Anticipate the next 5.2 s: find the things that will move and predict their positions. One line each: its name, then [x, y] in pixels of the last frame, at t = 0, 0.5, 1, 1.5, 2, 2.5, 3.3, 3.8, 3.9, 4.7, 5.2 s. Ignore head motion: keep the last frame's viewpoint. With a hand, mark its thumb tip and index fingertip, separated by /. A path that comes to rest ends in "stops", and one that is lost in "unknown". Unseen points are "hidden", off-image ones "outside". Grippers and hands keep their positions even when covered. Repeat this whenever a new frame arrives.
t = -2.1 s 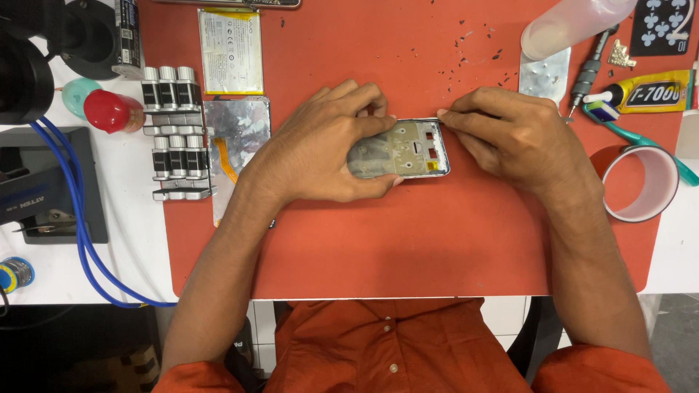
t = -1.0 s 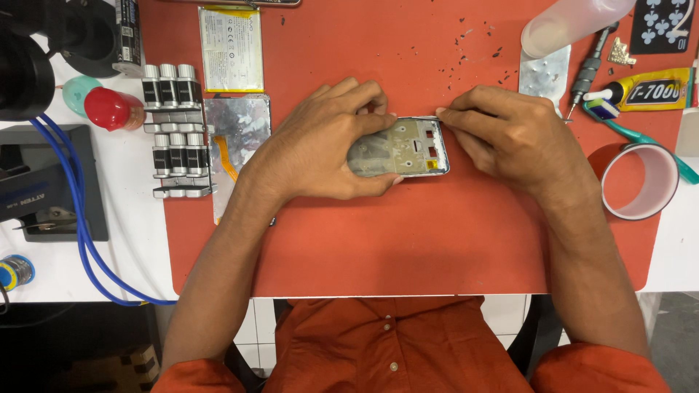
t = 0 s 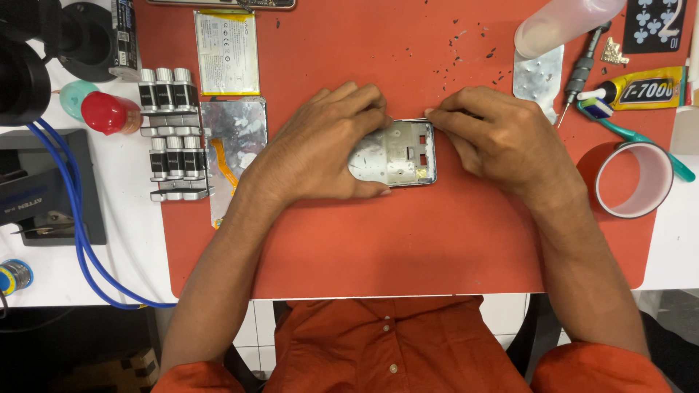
left hand: [386, 195]/[387, 130] [387, 191]/[388, 133] [385, 193]/[387, 132] [386, 195]/[387, 131] [381, 196]/[382, 130] [368, 202]/[368, 126] [372, 193]/[371, 131] [375, 187]/[373, 131] [374, 187]/[374, 133] [372, 191]/[373, 134] [371, 194]/[373, 132]
right hand: [452, 114]/[431, 115] [450, 114]/[432, 113] [465, 115]/[437, 114] [466, 115]/[438, 114] [458, 113]/[431, 117] [459, 121]/[425, 116] [444, 117]/[432, 112] [446, 113]/[427, 115] [457, 113]/[425, 114] [473, 122]/[415, 111] [448, 118]/[410, 112]

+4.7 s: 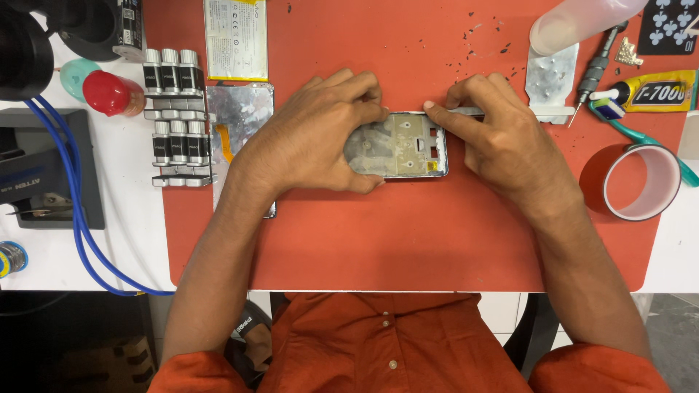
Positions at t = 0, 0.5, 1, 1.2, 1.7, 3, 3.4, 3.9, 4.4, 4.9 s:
right hand: [484, 118]/[427, 104] [460, 113]/[422, 105] [463, 107]/[437, 93] [462, 106]/[439, 110] [457, 110]/[461, 113] [462, 112]/[463, 113] [462, 111]/[456, 111] [464, 108]/[454, 113] [453, 109]/[448, 109] [459, 105]/[446, 105]

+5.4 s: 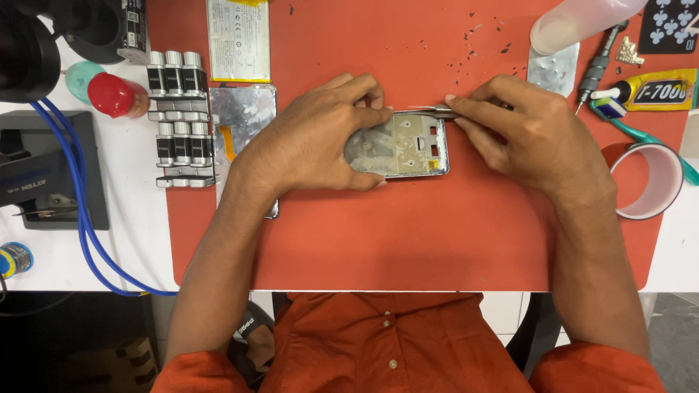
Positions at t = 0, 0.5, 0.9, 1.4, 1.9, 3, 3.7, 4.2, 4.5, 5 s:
right hand: [464, 110]/[449, 97] [459, 110]/[442, 103] [457, 109]/[441, 104] [469, 103]/[438, 102] [471, 101]/[437, 108] [454, 102]/[436, 110] [469, 97]/[434, 105] [472, 97]/[438, 107] [471, 100]/[434, 110] [460, 99]/[433, 105]

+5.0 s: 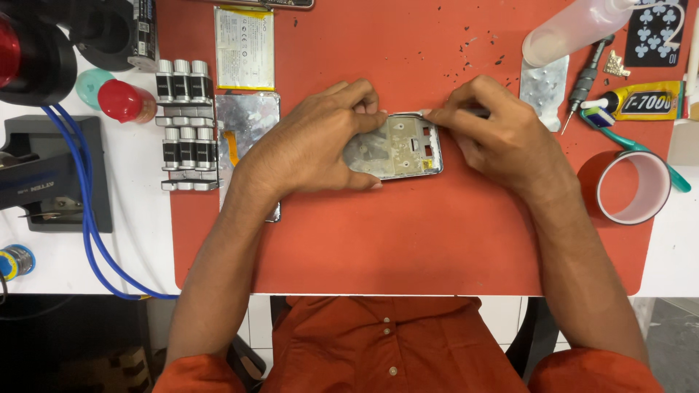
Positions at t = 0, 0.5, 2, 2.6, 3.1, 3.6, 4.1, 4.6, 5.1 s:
right hand: [456, 107]/[430, 113] [464, 104]/[430, 102] [456, 116]/[440, 118] [456, 107]/[445, 96] [445, 103]/[460, 110] [450, 108]/[467, 110] [464, 98]/[474, 110] [464, 107]/[463, 83] [480, 95]/[486, 111]

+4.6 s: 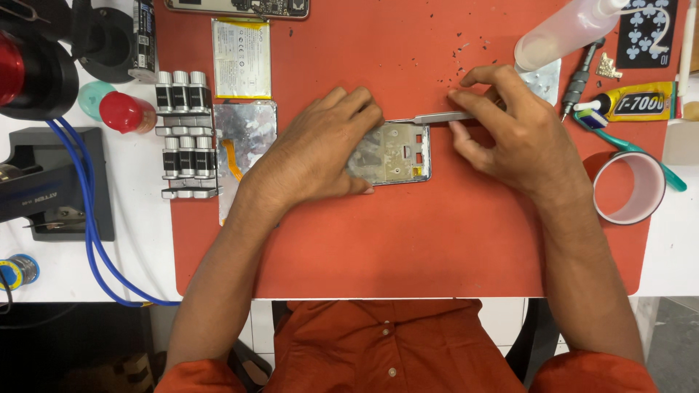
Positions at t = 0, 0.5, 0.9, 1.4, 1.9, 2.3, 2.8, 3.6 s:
metal phone frame: [371, 154] [370, 155] [369, 155] [369, 155] [376, 168] [394, 189] stops
metal tweezers: [465, 116] [464, 120] [463, 115] [464, 119] [480, 121] [487, 133] [485, 141] [467, 143]
left hand: [369, 195]/[372, 131] [370, 194]/[372, 132] [370, 195]/[372, 130] [369, 196]/[372, 129] [378, 205]/[384, 138] [413, 148]/[401, 117] [413, 153]/[403, 156] [410, 143]/[395, 156]
right hand: [456, 113]/[454, 89] [471, 100]/[477, 116] [458, 113]/[455, 98] [470, 100]/[479, 118] [450, 113]/[425, 105] [436, 127]/[432, 124] [429, 143]/[455, 153] [433, 130]/[439, 130]

